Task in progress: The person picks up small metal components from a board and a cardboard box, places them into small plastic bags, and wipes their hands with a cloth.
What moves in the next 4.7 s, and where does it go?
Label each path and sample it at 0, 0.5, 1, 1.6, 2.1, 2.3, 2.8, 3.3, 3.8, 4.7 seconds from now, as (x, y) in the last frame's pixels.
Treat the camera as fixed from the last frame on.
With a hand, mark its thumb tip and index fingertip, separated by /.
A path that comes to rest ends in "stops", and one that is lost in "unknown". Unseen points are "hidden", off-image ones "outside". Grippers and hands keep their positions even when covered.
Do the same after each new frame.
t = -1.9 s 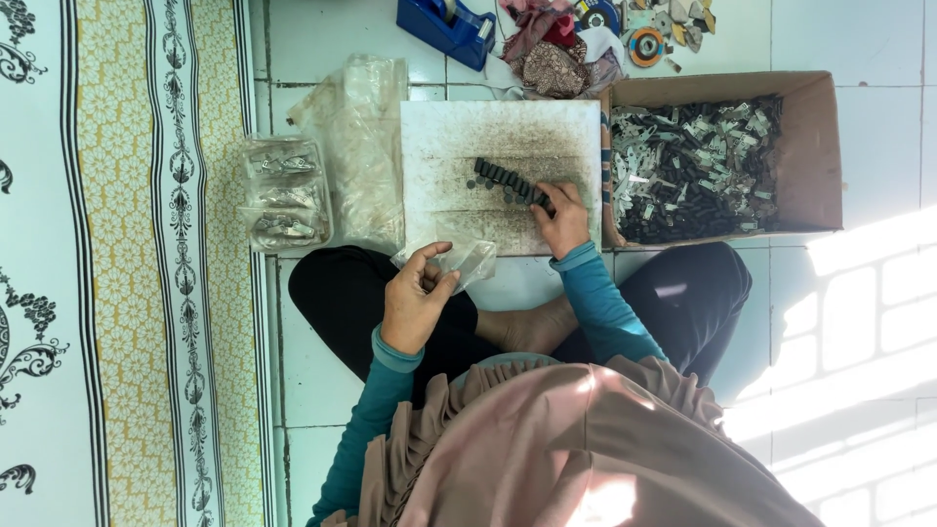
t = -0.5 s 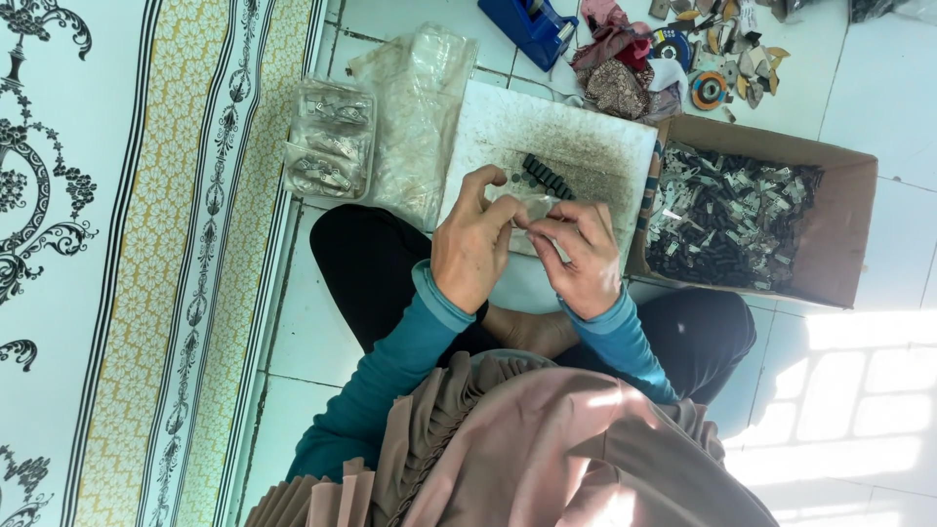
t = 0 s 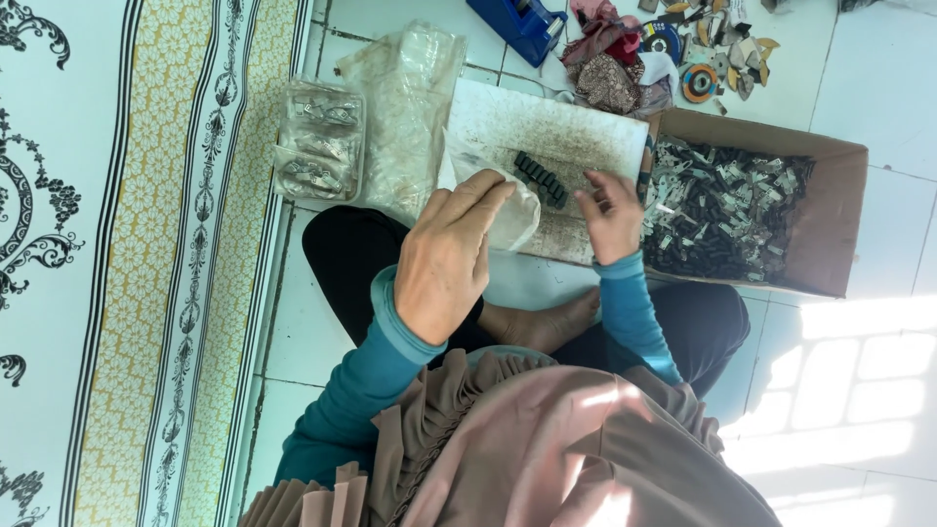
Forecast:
small clear plastic bag: (505, 212) (509, 232) (509, 237) (518, 218) (513, 227) (500, 219) (490, 217) (499, 220) (513, 222) (515, 200)
small black metal piece: hidden (566, 207) (570, 208) (546, 208) hidden hidden hidden hidden hidden hidden
left hand: (484, 220)/(515, 186) (482, 238)/(508, 227) (491, 228)/(502, 227) (516, 202)/(520, 193) (496, 217)/(505, 208) (481, 202)/(491, 192) (478, 199)/(469, 170) (487, 219)/(482, 180) (498, 230)/(506, 193) (485, 206)/(504, 168)
right hand: (580, 189)/(589, 173) (555, 207)/(569, 190) (564, 205)/(573, 188) (541, 222)/(548, 191) (516, 210)/(516, 198) (541, 183)/(539, 172) (552, 199)/(562, 184) (542, 208)/(555, 200) (549, 200)/(558, 196) (560, 181)/(566, 172)

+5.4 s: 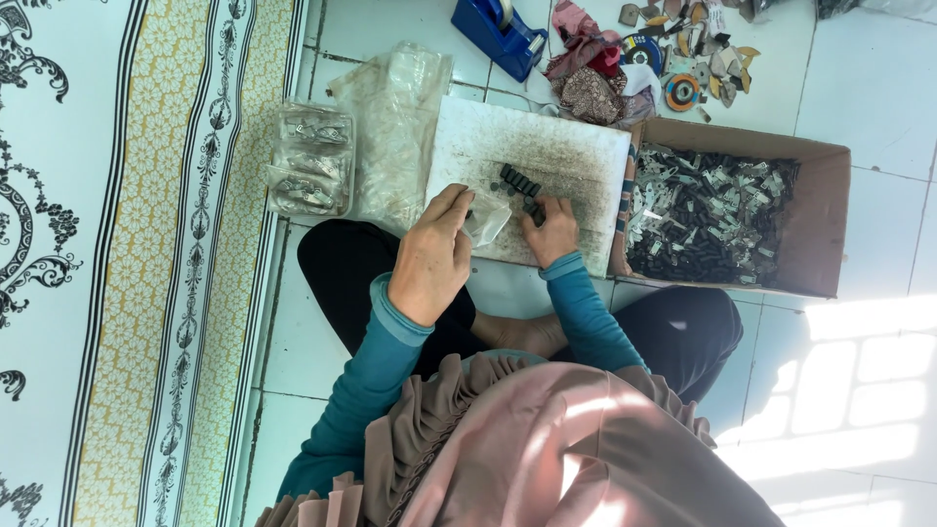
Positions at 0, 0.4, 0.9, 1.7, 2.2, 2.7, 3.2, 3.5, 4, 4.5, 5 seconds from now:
small black metal piece: (533, 190) (533, 190) (533, 192) (533, 193) (534, 194) (557, 196) hidden hidden hidden hidden hidden
small black metal piece: (526, 184) (526, 184) (526, 184) (526, 184) (526, 184) (526, 184) (526, 184) (531, 190) (539, 197) (538, 201) (534, 192)
left hand: (456, 227)/(470, 192) (461, 233)/(482, 191) (468, 219)/(481, 184) (452, 220)/(470, 179) (458, 231)/(481, 185) (472, 227)/(492, 191) (471, 222)/(488, 183) (454, 216)/(478, 175) (460, 229)/(484, 185) (464, 229)/(486, 187) (467, 214)/(481, 180)
right hand: (526, 214)/(539, 200) (524, 208)/(535, 202) (513, 214)/(520, 194) (520, 199)/(535, 171) (531, 199)/(539, 178) (552, 198)/(557, 184) (552, 184)/(547, 168) (541, 186)/(545, 175) (528, 194)/(536, 195) (522, 196)/(533, 198) (526, 205)/(540, 201)

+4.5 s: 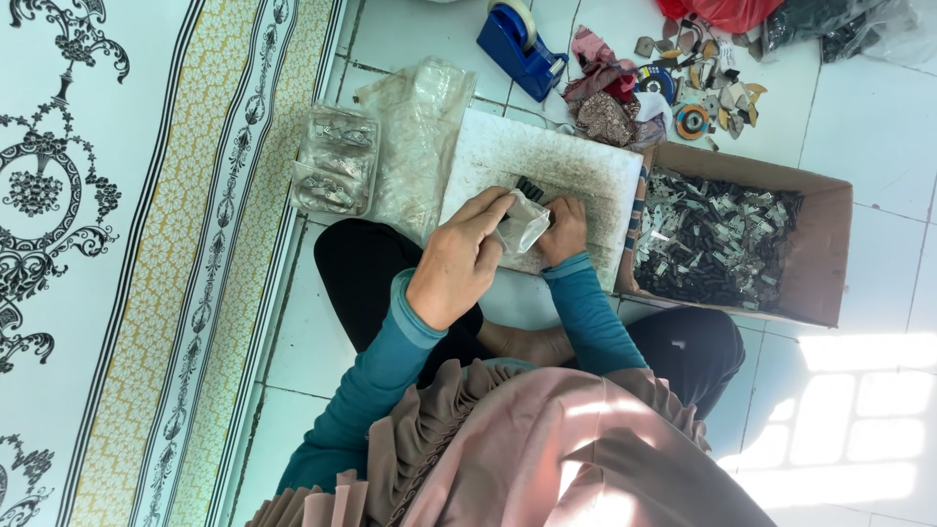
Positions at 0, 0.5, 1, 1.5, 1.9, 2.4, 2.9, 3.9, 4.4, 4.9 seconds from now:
small clear plastic bag: (521, 224) (515, 216) (515, 214) (505, 206) (514, 210) (515, 215) (511, 211) (492, 204) (503, 207) (513, 216)
small black metal piece: (536, 195) (536, 195) (536, 195) (540, 199) (543, 201) (555, 196) (539, 182) hidden hidden hidden
left hand: (490, 229)/(514, 191) (489, 218)/(505, 187) (484, 221)/(505, 183) (475, 216)/(493, 181) (480, 220)/(504, 178) (480, 225)/(504, 187) (486, 215)/(503, 181) (468, 221)/(489, 204) (472, 214)/(489, 185) (479, 221)/(500, 189)
right hand: (535, 210)/(546, 212) (546, 213)/(561, 209) (545, 189)/(545, 181) (521, 198)/(546, 183) (531, 200)/(545, 190) (548, 200)/(554, 183) (535, 197)/(546, 160) (518, 195)/(521, 186) (522, 199)/(525, 192) (529, 190)/(534, 183)

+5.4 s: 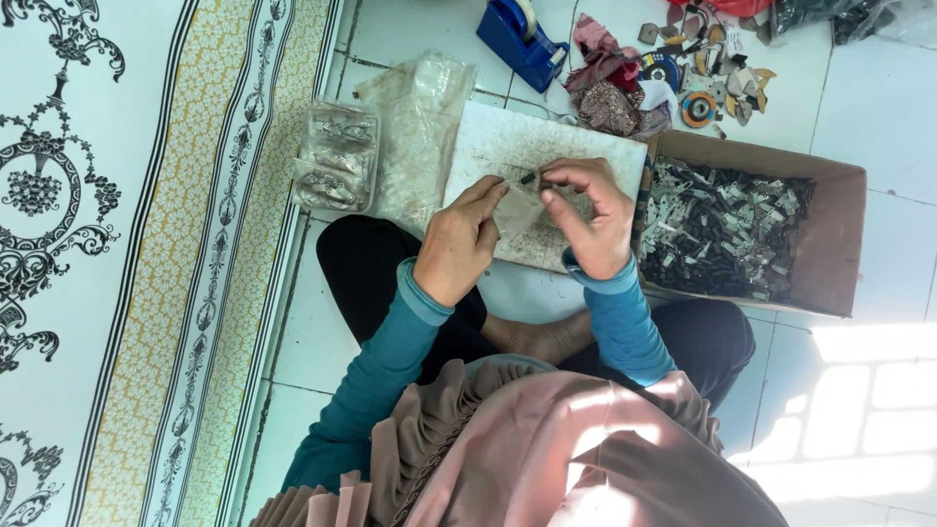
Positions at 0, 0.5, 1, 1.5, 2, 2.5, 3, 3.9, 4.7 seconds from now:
small clear plastic bag: (518, 209) (506, 218) (515, 210) (506, 209) (507, 212) (504, 215) (521, 212) (522, 202) (510, 184)
small black metal piece: (545, 181) (497, 202) hidden hidden hidden hidden hidden hidden hidden
small black metal piece: (527, 179) (527, 179) (527, 179) (525, 186) (519, 186) (506, 186) hidden hidden hidden
left hand: (487, 216)/(507, 182) (484, 212)/(499, 180) (481, 216)/(501, 179) (477, 215)/(492, 181) (479, 220)/(494, 186) (484, 211)/(498, 179) (488, 218)/(509, 180) (490, 207)/(511, 173) (454, 187)/(462, 150)
right hand: (541, 187)/(546, 173) (511, 199)/(507, 192) (539, 162)/(537, 147) (511, 200)/(511, 202) (527, 197)/(525, 189) (515, 199)/(508, 184) (563, 199)/(563, 179) (566, 184)/(561, 163) (535, 192)/(532, 187)

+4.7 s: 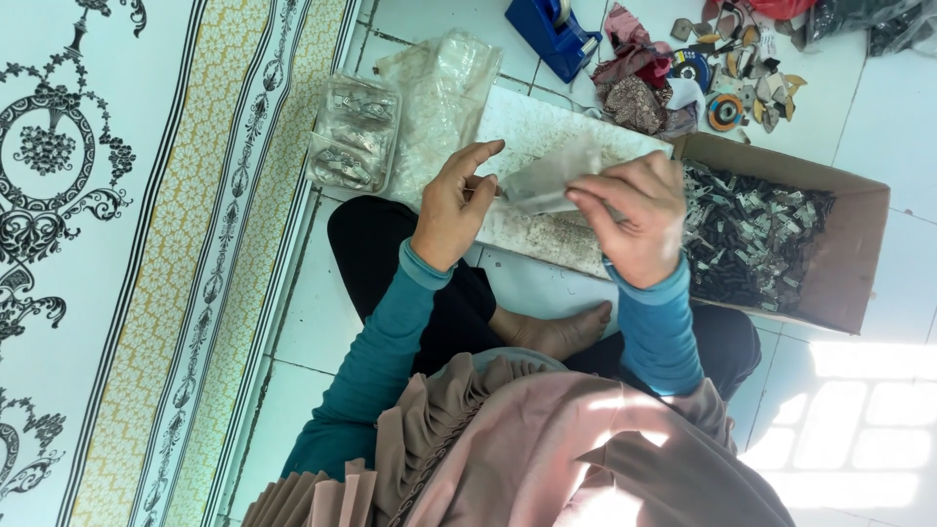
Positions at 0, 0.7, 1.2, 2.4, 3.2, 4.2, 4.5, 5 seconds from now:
small clear plastic bag: (549, 179) (563, 122) (528, 196) (524, 187) (536, 198) stops
left hand: (485, 177)/(498, 139) (469, 204)/(478, 180) (499, 184)/(509, 172) (496, 175)/(502, 159) (512, 213)/(518, 201) (535, 181)/(533, 145) stops
right hand: (574, 189)/(571, 183) (587, 116)/(600, 99) (510, 284)/(509, 273) (571, 171)/(574, 162) (563, 225)/(562, 232) (532, 182)/(556, 148) (543, 164)/(558, 134) (557, 134)/(568, 106)

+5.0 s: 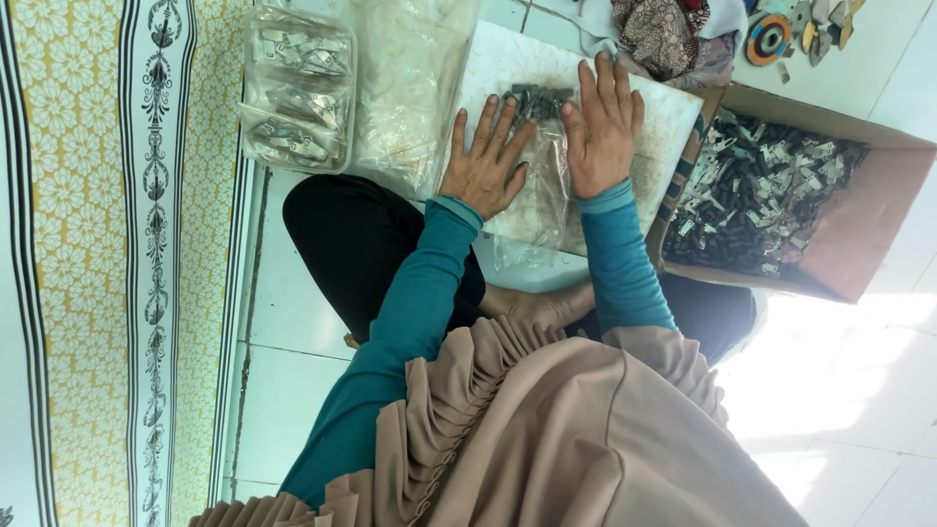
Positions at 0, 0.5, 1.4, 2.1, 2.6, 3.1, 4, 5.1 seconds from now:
small clear plastic bag: (534, 176) (522, 176) (535, 182) (534, 198) (531, 208) (532, 202) (534, 190) (533, 174)
left hand: (527, 163)/(534, 118) (516, 158)/(518, 121) (521, 164)/(533, 135) (489, 233)/(528, 209) (511, 245)/(526, 212) unknown
right hand: (567, 108)/(583, 64) (531, 141)/(553, 91) (574, 172)/(567, 151) (558, 283)/(536, 263) (557, 289)/(552, 274) unknown

